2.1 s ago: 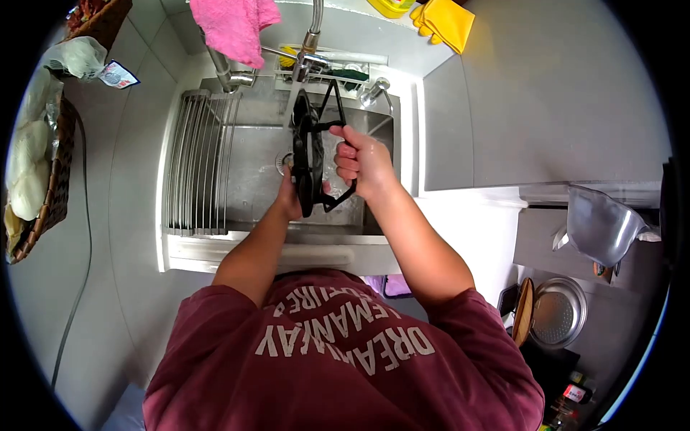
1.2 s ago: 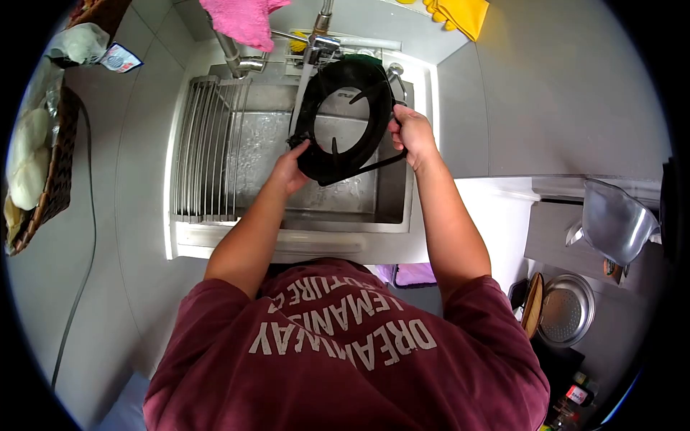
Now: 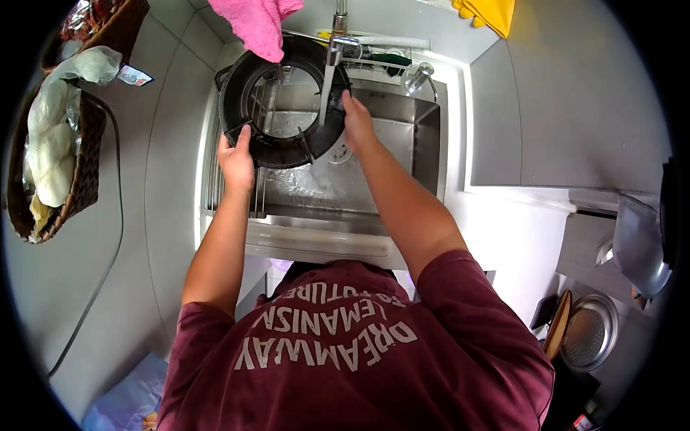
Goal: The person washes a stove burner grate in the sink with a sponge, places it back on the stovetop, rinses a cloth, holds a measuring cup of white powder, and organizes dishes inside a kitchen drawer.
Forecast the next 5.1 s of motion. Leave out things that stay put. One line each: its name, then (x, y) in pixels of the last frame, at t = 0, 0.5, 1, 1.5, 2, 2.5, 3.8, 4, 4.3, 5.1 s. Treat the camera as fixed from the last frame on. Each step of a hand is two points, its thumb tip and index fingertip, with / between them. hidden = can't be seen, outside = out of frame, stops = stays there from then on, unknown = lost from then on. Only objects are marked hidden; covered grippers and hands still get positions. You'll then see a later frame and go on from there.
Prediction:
black round burner grate: (285, 102) (318, 104) (371, 104) (336, 146) (366, 154) (282, 155) (328, 141) (352, 148) (352, 160) (347, 154)
left hand: (245, 126)/(243, 120) (284, 129)/(282, 124) (330, 116)/(328, 111) (298, 150)/(301, 157) (328, 172)/(335, 177) (245, 164)/(249, 169) (292, 157)/(293, 150) (319, 155)/(319, 151) (322, 164)/(319, 159) (323, 112)/(335, 116)
right hand: (345, 92)/(333, 95) (363, 92)/(365, 95) (413, 113)/(415, 114) (383, 136)/(380, 145) (406, 130)/(411, 145) (329, 144)/(325, 152) (371, 130)/(364, 135) (383, 150)/(383, 147) (376, 165)/(380, 161) (302, 106)/(308, 116)

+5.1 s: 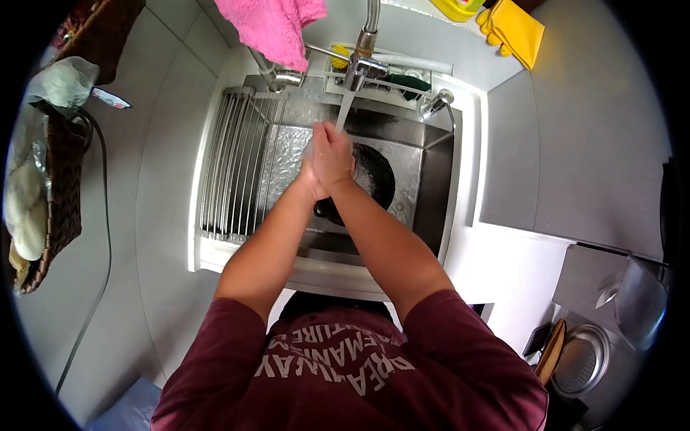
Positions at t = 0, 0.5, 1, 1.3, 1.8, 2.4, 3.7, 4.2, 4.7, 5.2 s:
black round burner grate: (358, 183) (358, 183) (358, 183) (355, 182) (378, 197) (380, 209) (378, 258) (468, 402) outside outside
left hand: (335, 137)/(347, 142) (293, 93)/(299, 63) (322, 166)/(315, 162) (321, 175)/(313, 175) (313, 172)/(305, 181) (312, 175)/(294, 187) (302, 177)/(291, 184) (447, 289)/(427, 269) (480, 427)/(476, 419) outside
right hand: (312, 129)/(317, 141) (348, 162)/(353, 159) (387, 172)/(392, 172) (386, 185)/(395, 183) (420, 173)/(427, 176) (418, 169)/(427, 173) (442, 214)/(455, 212) (493, 350)/(488, 344) outside outside

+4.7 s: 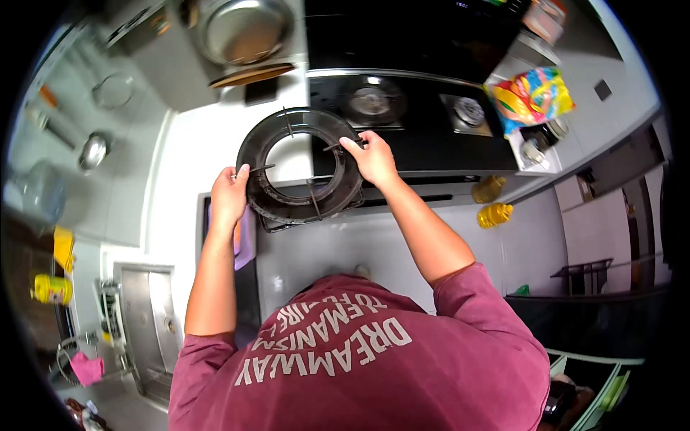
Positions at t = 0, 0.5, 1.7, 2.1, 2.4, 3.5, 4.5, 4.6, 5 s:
black round burner grate: (301, 165) (456, 121) (482, 99) (482, 99) (483, 99) (487, 110) hidden hidden hidden
left hand: (246, 165)/(245, 175) (409, 102)/(402, 116) (453, 98)/(444, 104) (451, 100)/(440, 102) (451, 101)/(438, 104) (315, 231)/(304, 231) (174, 346)/(171, 348) (166, 356)/(163, 359) (115, 373)/(112, 375)
right hand: (341, 141)/(356, 144) (474, 124)/(480, 131) (489, 104)/(491, 107) (487, 105)/(488, 108) (487, 106)/(489, 109) (333, 174)/(340, 171) (157, 286)/(166, 279) (140, 302)/(147, 296) (101, 351)/(94, 351)

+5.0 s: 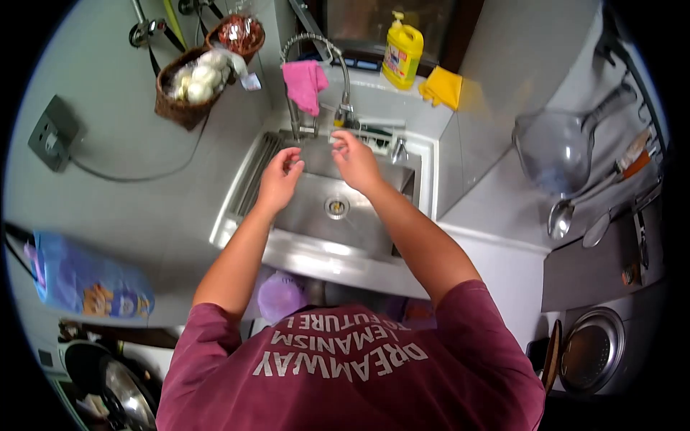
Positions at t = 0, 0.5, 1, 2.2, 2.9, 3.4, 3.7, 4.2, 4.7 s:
pink cloth: (305, 84) (301, 81) (305, 82) (405, 271) (481, 288) (440, 283) (435, 278) (429, 293) (443, 274)
left hand: (301, 164)/(298, 151) (297, 101)/(288, 86) (275, 121)/(270, 109) (395, 263)/(405, 260) (416, 275)/(425, 272) (431, 292)/(431, 275) (429, 277)/(427, 278) (449, 276)/(445, 277) (436, 264)/(426, 264)
right hand: (335, 154)/(335, 138) (306, 81)/(317, 87) (319, 59)/(320, 63) (390, 279)/(396, 262) (469, 277)/(482, 269) (455, 270)/(450, 265) (454, 270)/(461, 255) (448, 291)/(449, 279) (457, 284)/(461, 282)

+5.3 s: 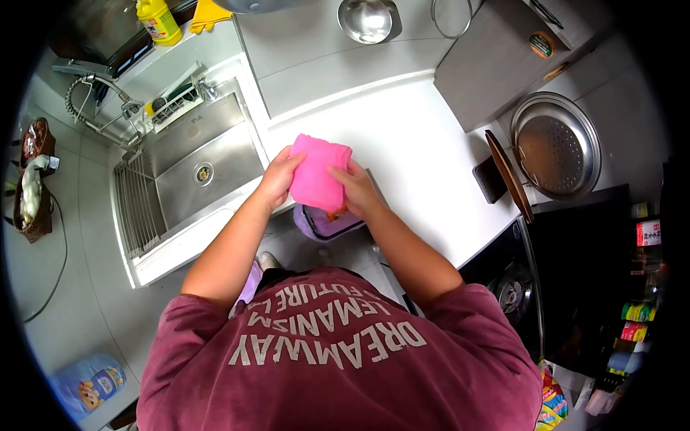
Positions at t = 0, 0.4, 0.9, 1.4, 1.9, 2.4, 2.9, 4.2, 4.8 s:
pink cloth: (319, 172) (266, 151) (105, 172) (66, 113) (83, 114) (87, 110) stops
left hand: (306, 155)/(312, 147) (247, 148)/(247, 140) (93, 175)/(87, 177) (74, 125)/(64, 114) (80, 118)/(76, 114) (131, 150)/(135, 151) (241, 172)/(243, 150) (509, 402)/(517, 403) (512, 423)/(521, 422)
right hand: (329, 168)/(325, 159) (277, 146)/(279, 132) (114, 155)/(104, 149) (75, 113)/(67, 107) (88, 109)/(87, 98) (154, 134)/(162, 137) (274, 184)/(289, 152) (495, 430)/outside outside

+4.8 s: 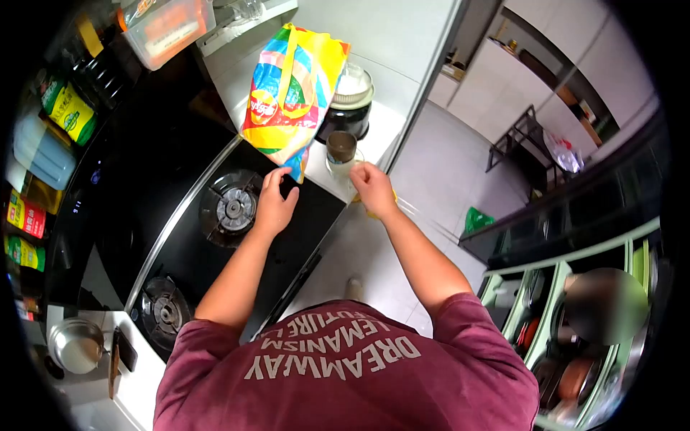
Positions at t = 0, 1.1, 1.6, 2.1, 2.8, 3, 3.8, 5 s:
colorful striped tote bag: (291, 95) (232, 98) (244, 110) (195, 205) outside outside outside (101, 400)
left hand: (295, 192)/(286, 171) (288, 143)/(247, 147) (311, 161)/(266, 161) (301, 239)/(244, 267) (263, 422)/outside outside outside (127, 417)/(120, 424)
right hand: (352, 174)/(355, 173) (257, 88)/(259, 89) (289, 105)/(287, 106) (247, 227)/(249, 225) outside outside outside (85, 398)/(80, 390)

